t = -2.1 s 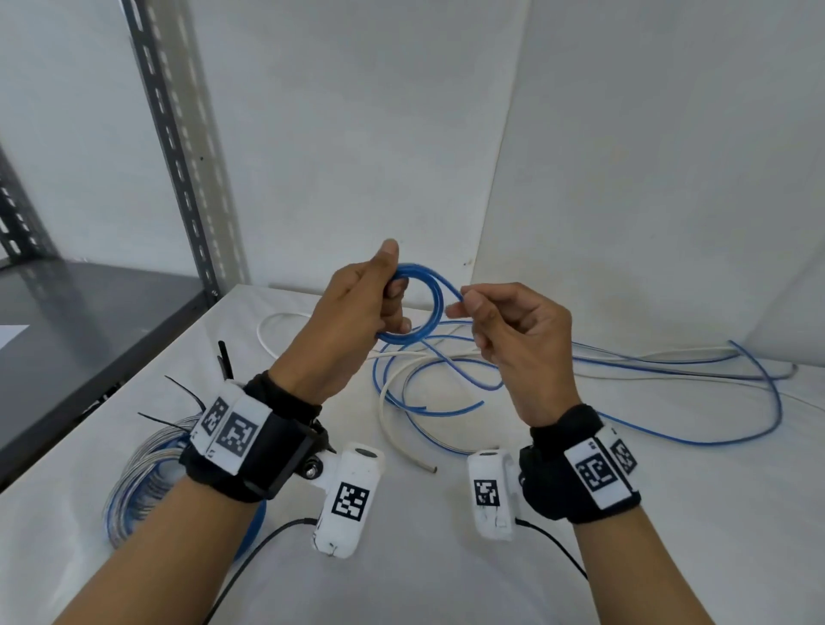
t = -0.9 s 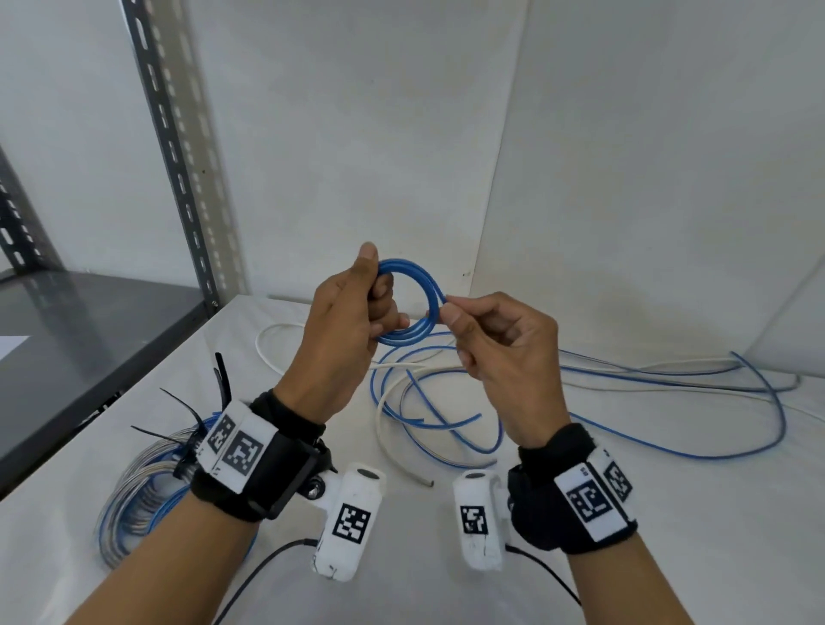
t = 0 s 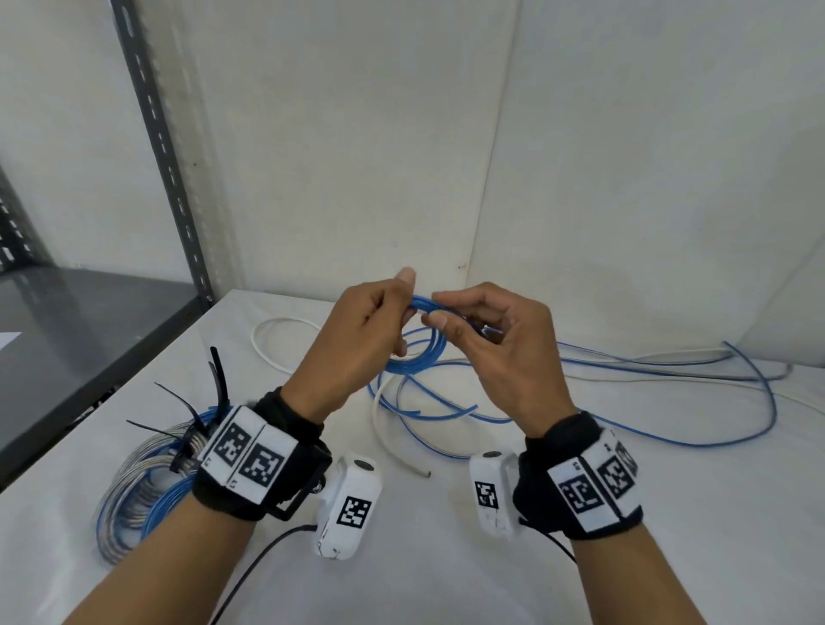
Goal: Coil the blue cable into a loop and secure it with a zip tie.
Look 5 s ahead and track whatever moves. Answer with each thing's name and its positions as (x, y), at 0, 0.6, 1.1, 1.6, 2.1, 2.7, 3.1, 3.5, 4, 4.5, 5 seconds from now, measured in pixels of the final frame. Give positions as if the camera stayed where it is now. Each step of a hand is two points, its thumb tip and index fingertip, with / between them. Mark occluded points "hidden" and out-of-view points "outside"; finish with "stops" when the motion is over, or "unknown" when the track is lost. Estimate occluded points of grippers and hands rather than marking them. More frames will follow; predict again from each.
blue cable: (418, 338) (421, 307) (421, 368) (422, 323) (426, 337) (434, 315) (412, 320) (405, 302) (435, 361) (392, 291) (416, 298)
left hand: (404, 264)/(396, 321) (393, 254)/(418, 290) (425, 350)/(432, 331) (418, 302)/(412, 277) (417, 319)/(416, 312) (409, 268)/(424, 294) (395, 259)/(404, 305) (367, 261)/(387, 294) (426, 291)/(428, 338) (354, 243)/(358, 278) (374, 261)/(387, 295)
right hand: (439, 313)/(435, 298) (446, 303)/(453, 287) (433, 350)/(431, 337) (459, 305)/(468, 308) (452, 317)/(459, 315) (469, 293)/(461, 274) (457, 299)/(447, 287) (449, 296)/(443, 287) (454, 321)/(439, 314) (427, 298)/(441, 296) (435, 303)/(463, 291)

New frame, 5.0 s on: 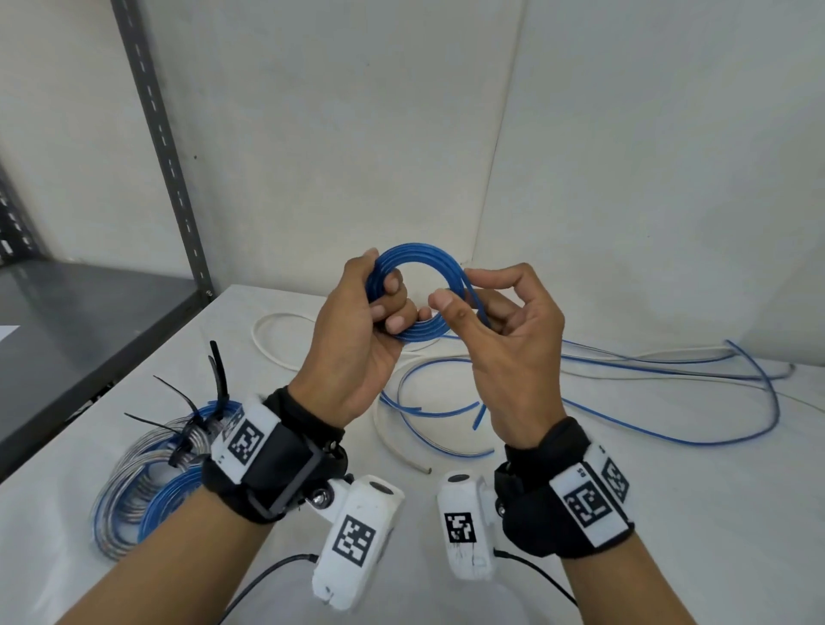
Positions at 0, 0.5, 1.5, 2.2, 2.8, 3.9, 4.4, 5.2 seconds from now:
blue cable: (419, 291) (419, 325) (422, 344) (418, 349) (421, 295) (412, 354) (437, 369) (574, 542)
left hand: (376, 254)/(390, 289) (408, 262)/(406, 309) (444, 321)/(439, 318) (415, 334)/(415, 329) (403, 275)/(408, 279) (412, 281)/(404, 342) (444, 316)/(438, 358) (600, 476)/(570, 521)
right hand: (438, 296)/(467, 285) (434, 311)/(445, 292) (445, 321)/(435, 295) (445, 308)/(433, 301) (475, 287)/(470, 276) (431, 338)/(431, 318) (460, 356)/(464, 337) outside

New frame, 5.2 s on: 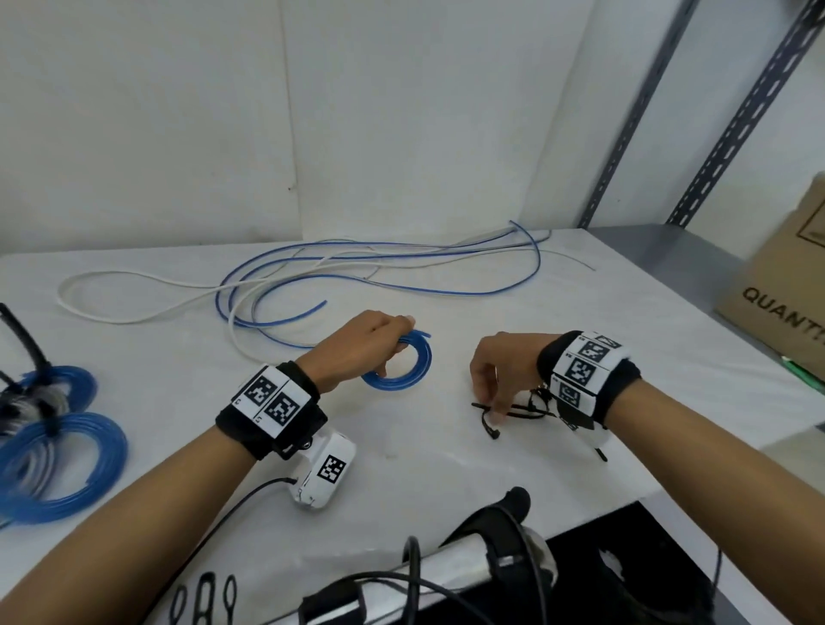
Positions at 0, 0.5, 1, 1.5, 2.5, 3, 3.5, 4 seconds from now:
blue cable: (401, 362) (350, 304) (319, 280) (299, 264) (268, 250) (268, 250) (283, 252) (319, 287)
black zip tie: (516, 411) (430, 289) (424, 271) (324, 226) (278, 233) (280, 235) (298, 235) (338, 267)
black zip tie: hidden (446, 317) (442, 297) (395, 374) stops
left hand: (411, 314)/(394, 349) (348, 255)/(343, 290) (311, 235)/(307, 265) (283, 221)/(295, 251) (261, 195)/(263, 208) (263, 196)/(268, 206) (280, 203)/(286, 215) (321, 240)/(325, 254)
right hand: (493, 420)/(487, 400) (421, 271)/(429, 272) (399, 238)/(396, 250) (331, 198)/(337, 201) (288, 226)/(286, 238) (293, 222)/(287, 235) (311, 215)/(304, 206) (323, 217)/(315, 225)

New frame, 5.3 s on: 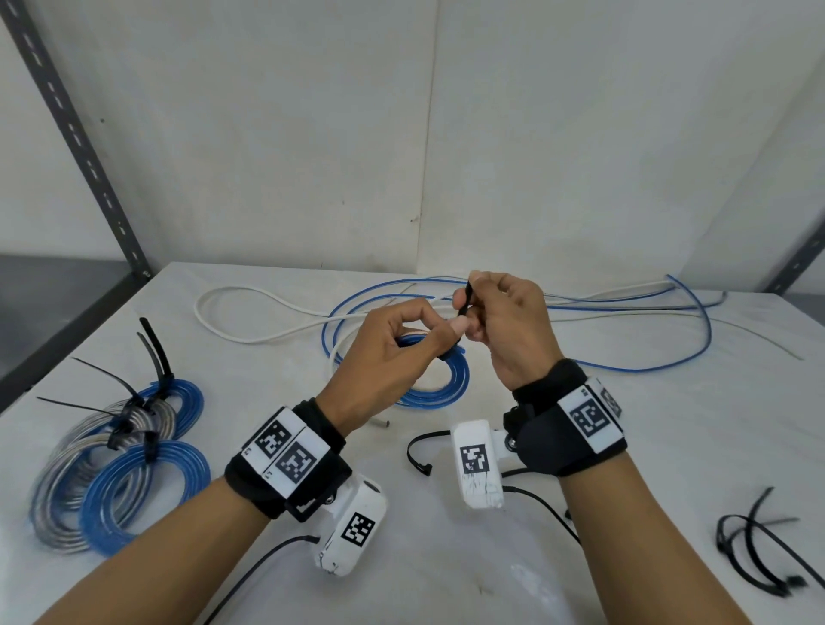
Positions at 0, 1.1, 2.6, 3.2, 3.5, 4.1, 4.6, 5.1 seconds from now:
blue cable: (433, 374) (414, 365) hidden hidden hidden (221, 440) hidden hidden
blue cable: (593, 308) (593, 308) (593, 308) (513, 315) (516, 315) (472, 254) (531, 166) (595, 114)
black zip tie: (464, 309) (457, 310) (229, 346) (235, 331) stops
grey cable: hidden (560, 308) (560, 308) (560, 308) (560, 308) (469, 261) (552, 184) (514, 127)
left hand: (458, 323)/(448, 351) (429, 343)/(444, 338) (291, 423)/(248, 420) (354, 361)/(355, 351) (362, 301)/(371, 299) (406, 246)/(429, 213) (409, 239)/(428, 227) (413, 238)/(428, 229)
right hand: (476, 275)/(463, 286) (448, 247)/(444, 253) (315, 345)/(335, 340) (385, 355)/(387, 361) (383, 363)/(381, 370) (457, 305)/(461, 290) (563, 226)/(554, 220) (671, 64)/(671, 44)

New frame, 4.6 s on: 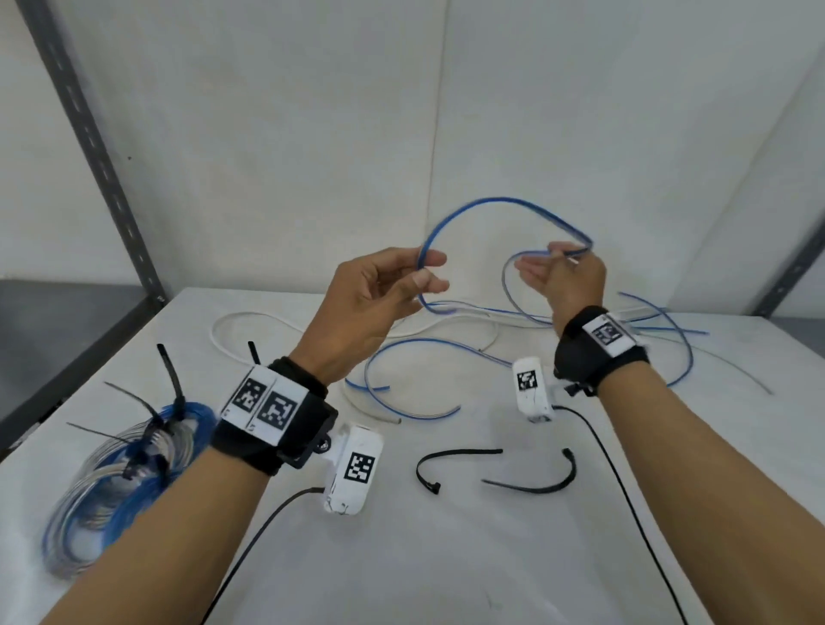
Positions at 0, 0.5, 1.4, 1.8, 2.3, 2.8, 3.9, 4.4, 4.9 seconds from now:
blue cable: (528, 206) (585, 164) (458, 207) (478, 234) (424, 266) (463, 279) (406, 281) (390, 307) (389, 297)
grey cable: (548, 219) (513, 172) (570, 315) stops
left hand: (420, 273)/(437, 261) (424, 272)/(437, 263) (358, 248)/(370, 243) (360, 249)/(366, 248) (384, 287)/(393, 282) (389, 312)/(398, 305) (385, 266)/(389, 276) (367, 256)/(364, 297) (365, 263)/(374, 299)
right hand: (559, 257)/(550, 251) (649, 123)/(648, 107) (422, 275)/(426, 304) (448, 282)/(451, 278) (429, 287)/(416, 286) (413, 297)/(408, 277) (427, 278)/(426, 270) (414, 291)/(405, 280) (412, 292)/(409, 285)

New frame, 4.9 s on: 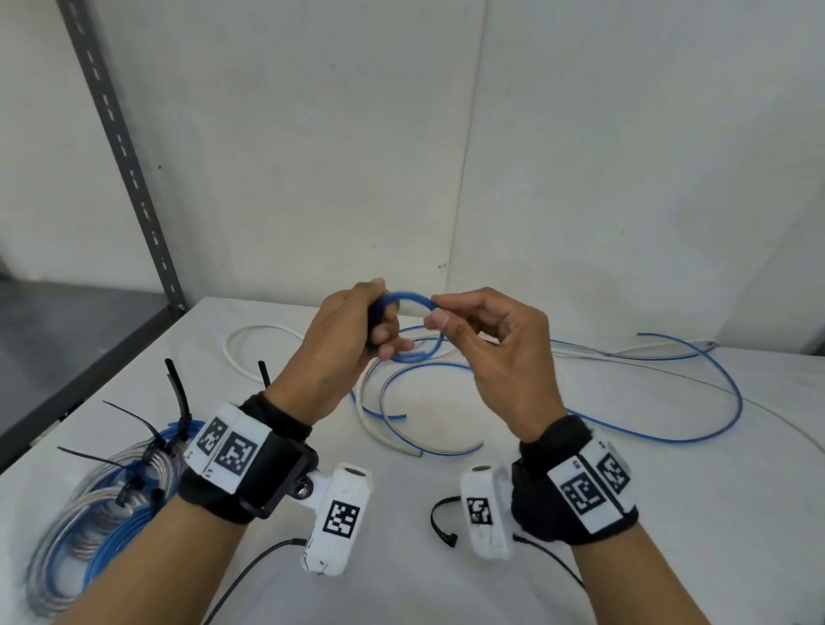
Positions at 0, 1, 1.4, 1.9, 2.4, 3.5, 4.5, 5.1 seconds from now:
blue cable: (410, 327) (409, 348) (399, 314) (427, 353) (420, 324) (399, 301) (412, 313) (413, 318)
left hand: (386, 284)/(393, 325) (395, 289)/(384, 330) (369, 267)/(355, 302) (406, 299)/(413, 345) (380, 275)/(386, 315) (364, 267)/(369, 307) (389, 257)/(408, 296) (397, 297)/(397, 295)
right hand: (435, 319)/(433, 311) (428, 332)/(440, 328) (443, 304)/(448, 302) (445, 333)/(455, 329) (454, 302)/(453, 304) (441, 300)/(442, 294) (440, 307)/(444, 284) (458, 294)/(463, 294)

